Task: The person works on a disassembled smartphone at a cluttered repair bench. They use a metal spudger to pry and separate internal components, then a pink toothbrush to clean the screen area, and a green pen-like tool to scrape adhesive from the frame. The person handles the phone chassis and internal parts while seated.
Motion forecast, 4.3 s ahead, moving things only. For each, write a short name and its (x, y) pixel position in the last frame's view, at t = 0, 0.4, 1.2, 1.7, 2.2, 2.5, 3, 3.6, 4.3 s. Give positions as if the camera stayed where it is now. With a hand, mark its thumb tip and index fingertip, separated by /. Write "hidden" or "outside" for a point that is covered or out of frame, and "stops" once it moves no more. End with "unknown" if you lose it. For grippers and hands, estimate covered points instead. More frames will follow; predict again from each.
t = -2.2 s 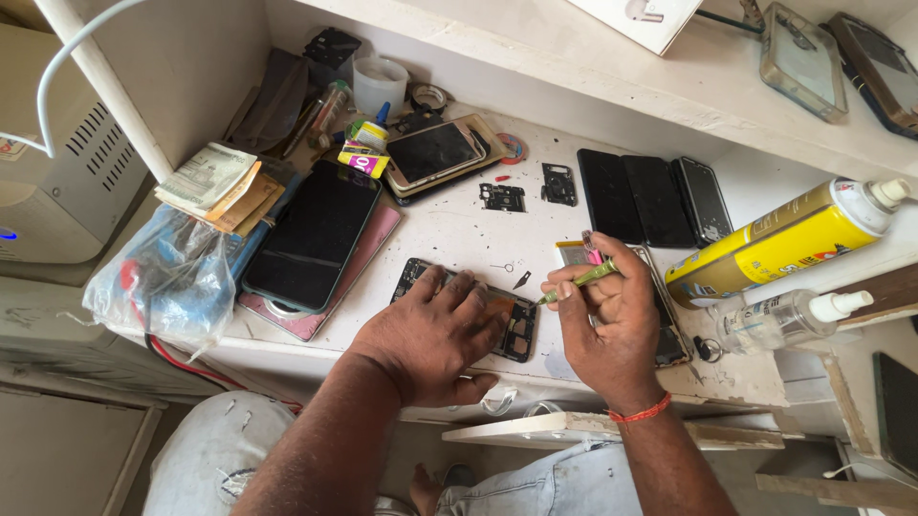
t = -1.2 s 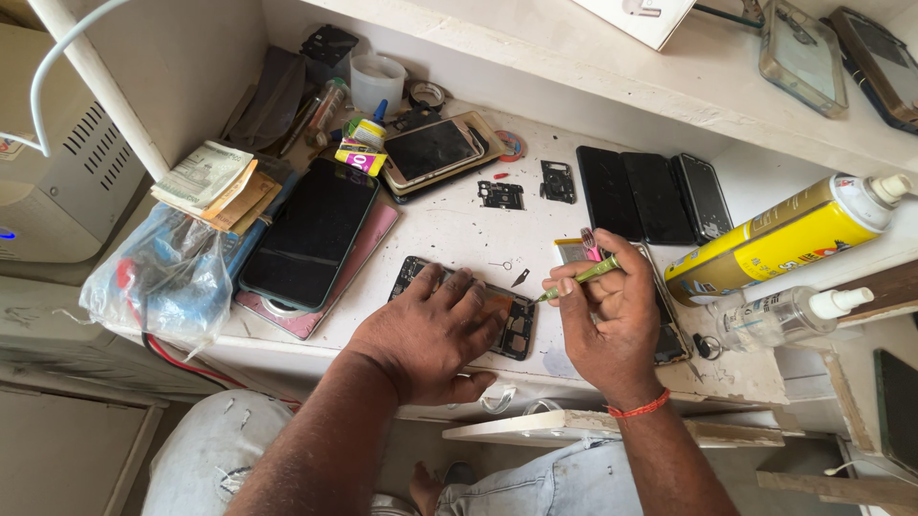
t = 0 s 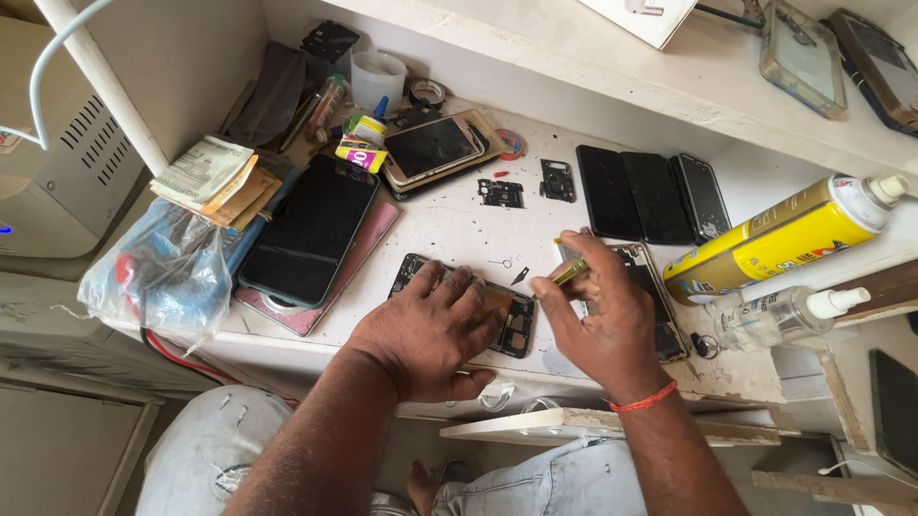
green precision screwdriver: (565, 274) (562, 273) (571, 275) (563, 277) (557, 277) (566, 257) (477, 242) (455, 246) (561, 365)
right hand: (541, 286)/(571, 236) (546, 283)/(566, 225) (543, 271)/(578, 240) (544, 269)/(556, 247) (549, 281)/(549, 262) (551, 251)/(572, 211) (459, 258)/(459, 257) (453, 256)/(463, 247) (536, 352)/(538, 345)

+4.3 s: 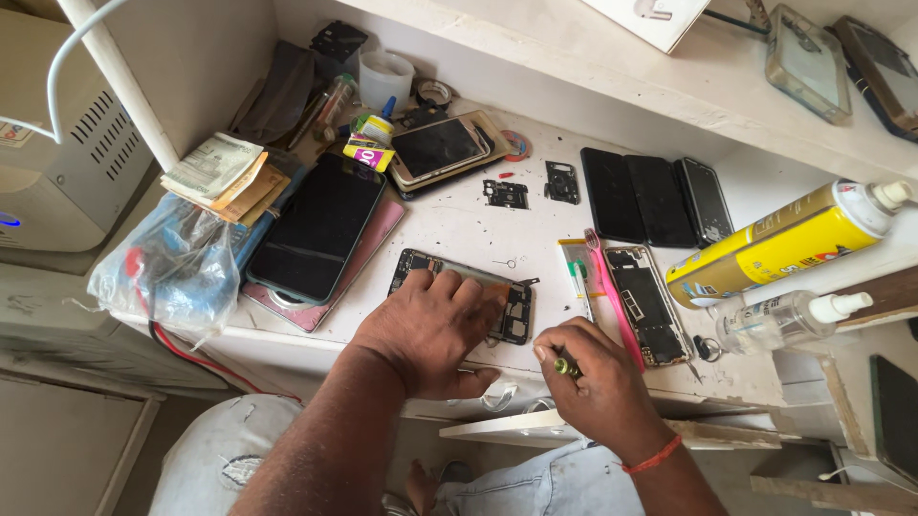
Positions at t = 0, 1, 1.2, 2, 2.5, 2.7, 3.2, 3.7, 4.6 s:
green precision screwdriver: (564, 365) (554, 365) (554, 366) (555, 374) (552, 380) (556, 376) (543, 372) (529, 358) (552, 344)
right hand: (539, 352)/(541, 345) (530, 346)/(531, 335) (530, 349)/(529, 336) (531, 353)/(528, 335) (532, 359)/(530, 340) (531, 354)/(532, 338) (519, 358)/(519, 347) (520, 352)/(510, 343) (534, 336)/(537, 325)

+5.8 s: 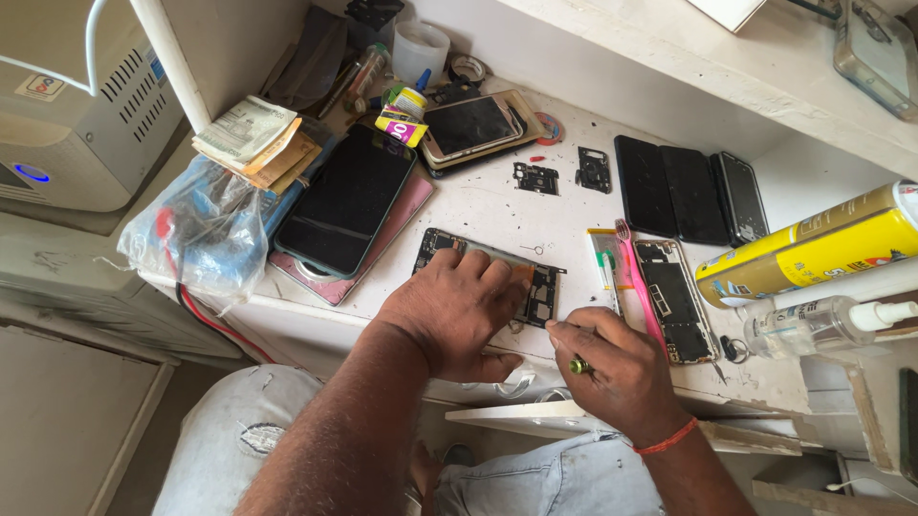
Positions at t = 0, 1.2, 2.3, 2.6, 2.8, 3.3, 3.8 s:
green precision screwdriver: (578, 364) (648, 304) (619, 299) (619, 300) (621, 300) (614, 307) (606, 305)
right hand: (559, 344)/(552, 326) (637, 299)/(668, 270) (603, 299)/(669, 268) (602, 301)/(668, 269) (603, 301)/(671, 269) (587, 312)/(660, 279) (573, 312)/(628, 271)

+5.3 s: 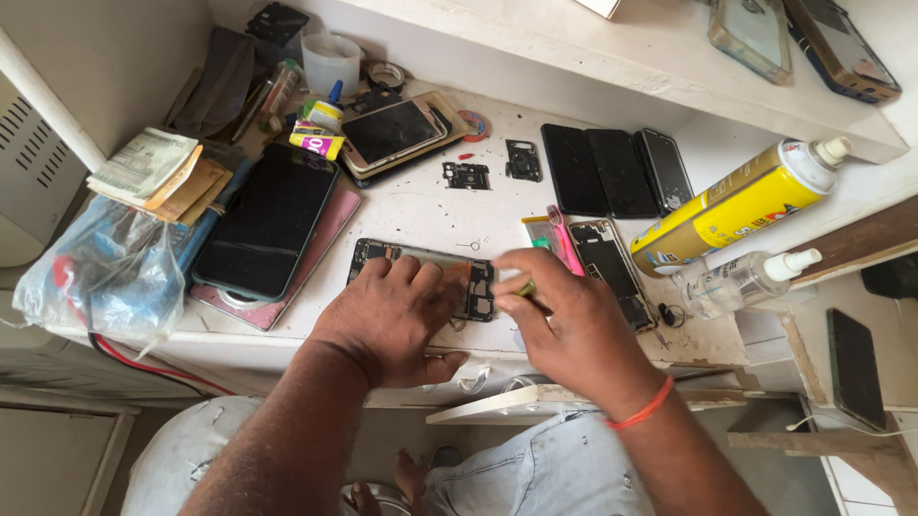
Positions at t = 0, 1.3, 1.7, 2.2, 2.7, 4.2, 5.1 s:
green precision screwdriver: (521, 290) (545, 213) (487, 181) (439, 238) (497, 211) (496, 250) (507, 265)
left hand: (458, 367)/(457, 280) (456, 365)/(452, 290) (458, 368)/(454, 309) (457, 366)/(456, 302) (455, 367)/(450, 308) (455, 366)/(453, 301) (457, 365)/(452, 299)
right hand: (496, 297)/(500, 257) (533, 212)/(563, 172) (460, 188)/(466, 164) (432, 248)/(425, 247) (475, 216)/(479, 215) (476, 263)/(477, 262) (485, 278)/(475, 267)

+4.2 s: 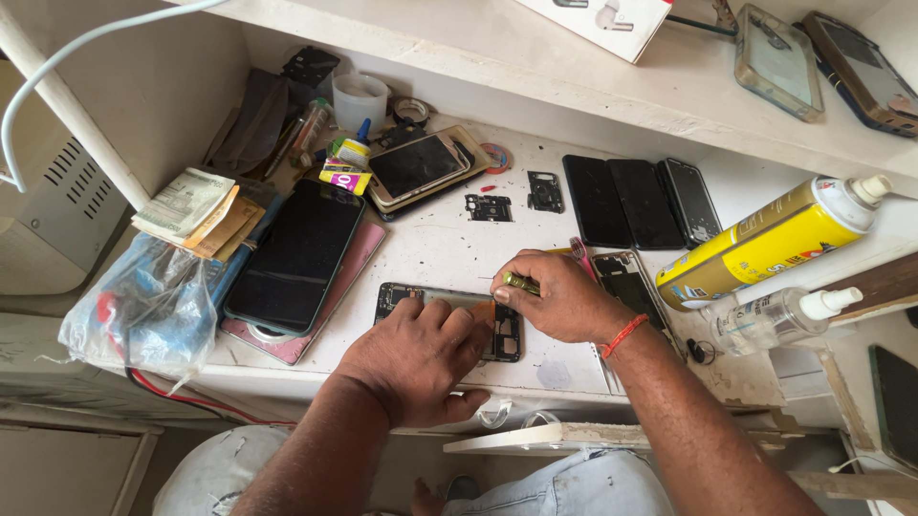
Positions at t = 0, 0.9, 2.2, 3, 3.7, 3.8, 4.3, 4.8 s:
green precision screwdriver: (519, 282) (530, 298) (531, 305) (525, 312) (526, 311) (526, 311) (596, 246) (595, 265)
right hand: (499, 295)/(500, 294) (508, 310)/(498, 300) (516, 316)/(496, 297) (522, 322)/(499, 304) (516, 321)/(502, 306) (516, 320)/(502, 306) (587, 232)/(566, 233) (587, 263)/(558, 250)

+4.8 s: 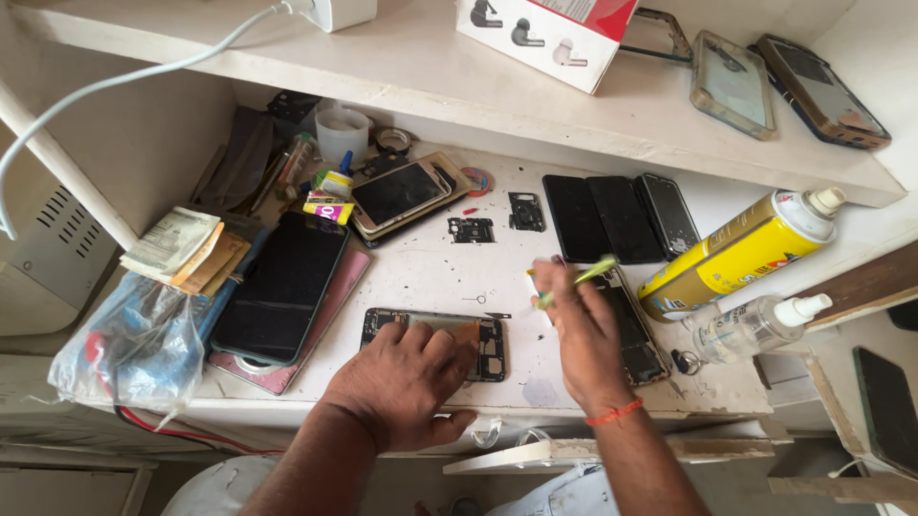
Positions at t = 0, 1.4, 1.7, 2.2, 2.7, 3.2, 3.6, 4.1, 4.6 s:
green precision screwdriver: (575, 281) (536, 288) (538, 286) (527, 294) (531, 292) (528, 291) (519, 286) (509, 287) (503, 285)
right hand: (567, 280)/(540, 268) (513, 295)/(569, 250) (512, 295)/(569, 249) (503, 303)/(553, 259) (507, 301)/(559, 259) (503, 303)/(553, 258) (498, 303)/(539, 246) (495, 302)/(522, 245) (493, 298)/(512, 239)

